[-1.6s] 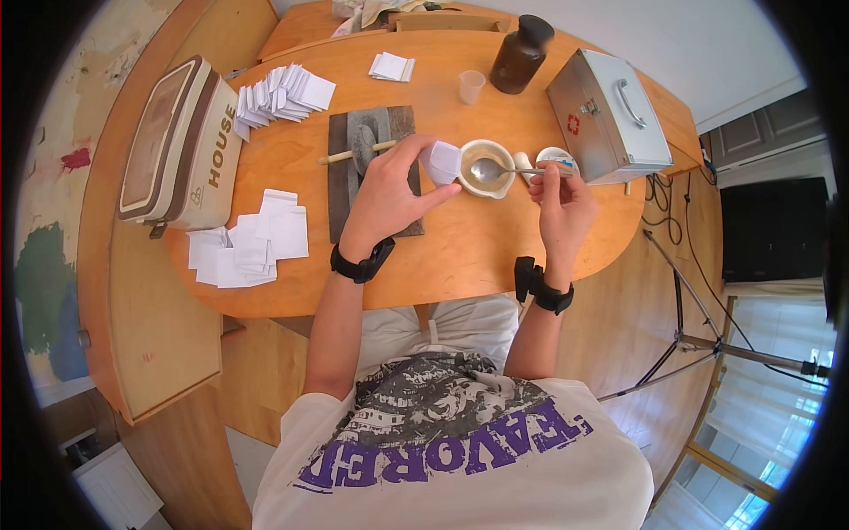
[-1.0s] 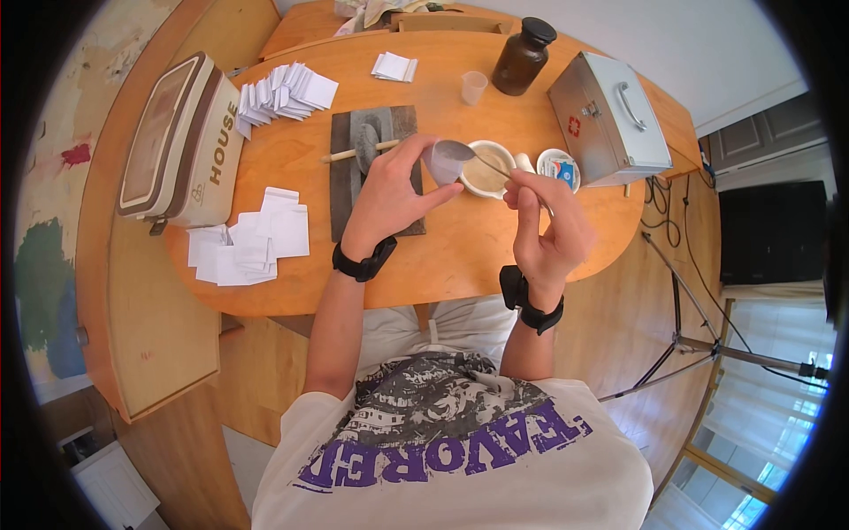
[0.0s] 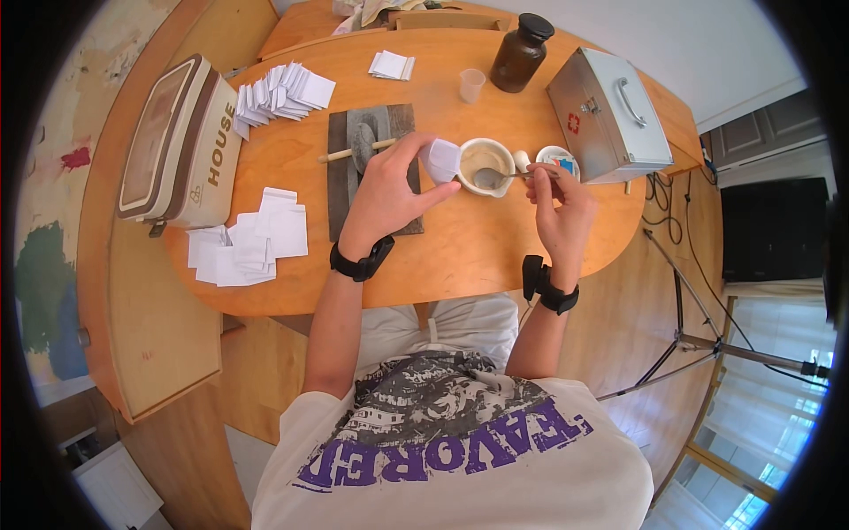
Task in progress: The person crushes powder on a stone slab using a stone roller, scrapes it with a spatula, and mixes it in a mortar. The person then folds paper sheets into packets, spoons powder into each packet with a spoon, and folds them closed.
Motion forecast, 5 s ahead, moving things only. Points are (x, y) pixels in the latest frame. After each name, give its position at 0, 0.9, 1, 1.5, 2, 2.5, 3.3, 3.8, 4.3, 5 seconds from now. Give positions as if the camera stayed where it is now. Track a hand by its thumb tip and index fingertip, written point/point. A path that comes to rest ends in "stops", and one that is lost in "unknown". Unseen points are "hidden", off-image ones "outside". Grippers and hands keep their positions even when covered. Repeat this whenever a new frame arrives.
metal spoon: (517, 175) (501, 156) (490, 162) (519, 164) (511, 181) stops
white paper packet: (442, 159) (439, 158) (440, 158) (439, 159) (439, 163) (428, 213) (425, 225) (426, 229) (430, 227) (430, 237)
left hand: (455, 185)/(436, 143) (454, 183)/(434, 138) (455, 183)/(436, 137) (455, 183)/(434, 142) (455, 192)/(436, 145) (449, 256)/(441, 174) (404, 203)/(415, 185) (398, 205)/(408, 196) (408, 204)/(416, 192) (408, 216)/(416, 206)
right hand: (538, 169)/(534, 167) (533, 171)/(530, 160) (520, 175)/(517, 165) (557, 160)/(544, 159) (542, 177)/(545, 168) (530, 188)/(531, 171) (433, 211)/(439, 211) (433, 204)/(429, 196) (438, 199)/(433, 196) (431, 211)/(433, 206)

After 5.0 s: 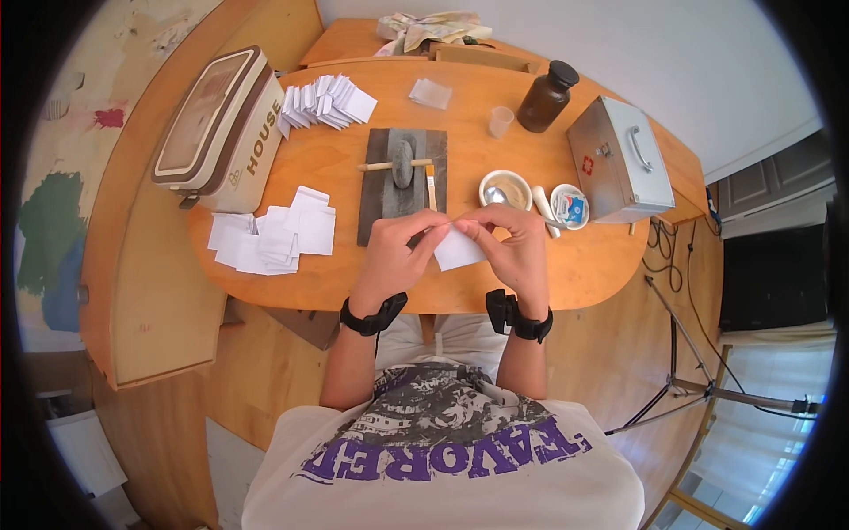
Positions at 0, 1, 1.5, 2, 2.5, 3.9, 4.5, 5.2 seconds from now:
white paper packet: (456, 248) (353, 99) hidden hidden hidden hidden hidden hidden
white paper packet: (316, 231) (316, 231) (316, 231) (316, 231) (322, 233) (452, 191) (489, 188) (494, 194)
left hand: (440, 226)/(447, 219) (356, 102)/(350, 101) (353, 104)/(346, 89) (313, 210)/(298, 200) (321, 232)/(297, 215) (459, 203)/(443, 163) (480, 202)/(482, 159) (485, 198)/(493, 158)
right hand: (460, 225)/(462, 221) (501, 228)/(497, 225) (503, 224)/(500, 220) (465, 233)/(470, 237) (427, 246)/(431, 244) (467, 200)/(472, 189) (487, 200)/(495, 182) (499, 219)/(507, 210)

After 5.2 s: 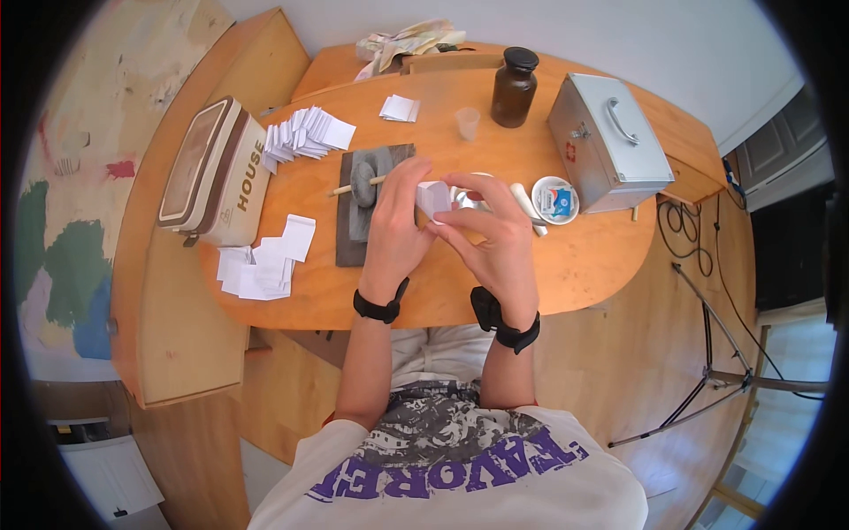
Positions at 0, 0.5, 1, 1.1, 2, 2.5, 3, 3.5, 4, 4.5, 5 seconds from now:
metal spoon: (504, 214) (504, 214) (492, 199) (490, 199) (509, 193) (470, 195) (499, 195) (499, 203) (486, 179) (492, 176) (483, 197)
left hand: (437, 205)/(428, 163) (443, 205)/(428, 162) (442, 211)/(433, 173) (442, 211)/(433, 173) (448, 216)/(435, 175) (451, 217)/(435, 177) (449, 213)/(431, 172) stops
right hand: (441, 225)/(446, 214) (525, 195)/(538, 183) (504, 192)/(506, 193) (498, 192)/(500, 192) (538, 187)/(527, 190) (488, 199)/(483, 194) (510, 194)/(510, 190) (517, 197)/(512, 197) (514, 182)/(505, 178) (512, 180)/(508, 176) (494, 191)/(493, 191)

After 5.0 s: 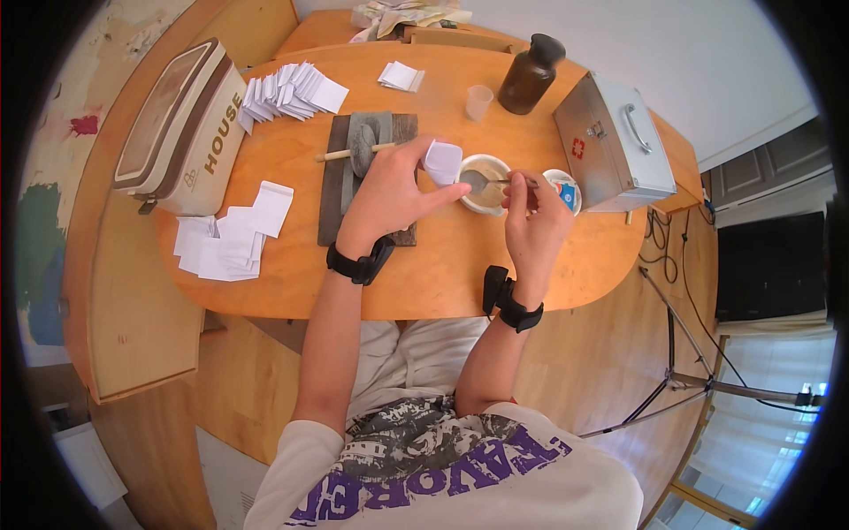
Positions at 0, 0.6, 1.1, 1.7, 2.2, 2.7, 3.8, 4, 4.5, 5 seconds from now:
metal spoon: (499, 182) (522, 190) (517, 173) (523, 184) (512, 195) (527, 171) (507, 181) (502, 184) (536, 181) (503, 174)
right hand: (516, 176)/(513, 177) (552, 186)/(539, 188) (556, 183)/(545, 176) (556, 185)/(549, 182) (533, 187)/(527, 189) (568, 184)/(552, 178) (525, 181)/(521, 178) (521, 182)/(517, 180) (571, 187)/(556, 184) (532, 187)/(528, 176)

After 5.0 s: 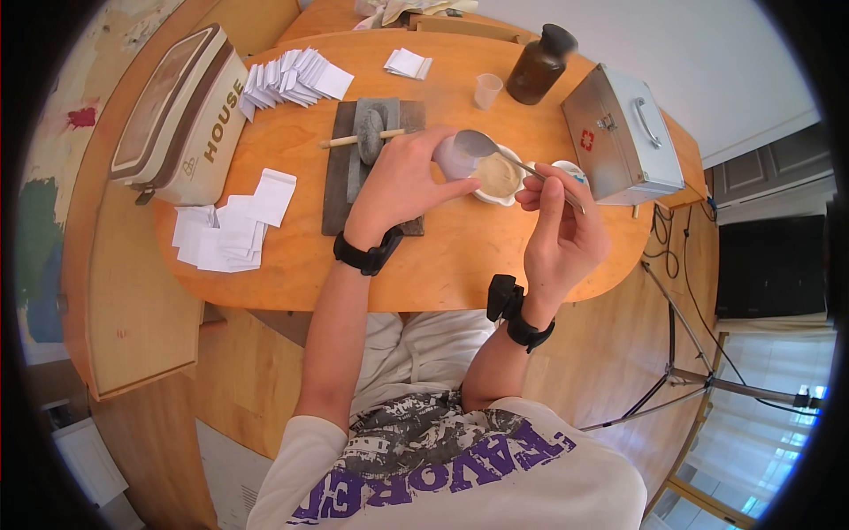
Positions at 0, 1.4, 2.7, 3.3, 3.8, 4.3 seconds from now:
metal spoon: (519, 163) (552, 168) (540, 180) (517, 167) (508, 170) (520, 176)
right hand: (549, 177)/(544, 166) (591, 182)/(574, 177) (571, 182)/(558, 181) (544, 182)/(540, 172) (532, 187)/(529, 181) (543, 175)/(537, 172)

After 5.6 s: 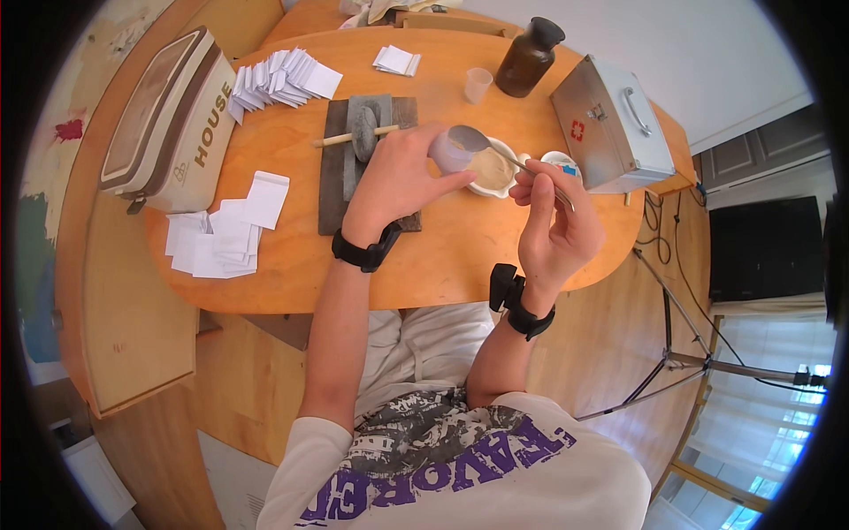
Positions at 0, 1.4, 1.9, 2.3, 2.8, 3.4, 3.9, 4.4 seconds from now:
metal spoon: (509, 159) (532, 171) (518, 160) (540, 155) (511, 172) (532, 156) (537, 155) (505, 164)
right hand: (535, 172)/(532, 164) (564, 169)/(549, 167) (549, 170)/(542, 161) (568, 168)/(558, 161) (535, 166)/(526, 166) (574, 168)/(558, 160) (569, 169)/(560, 161) (528, 161)/(522, 161)

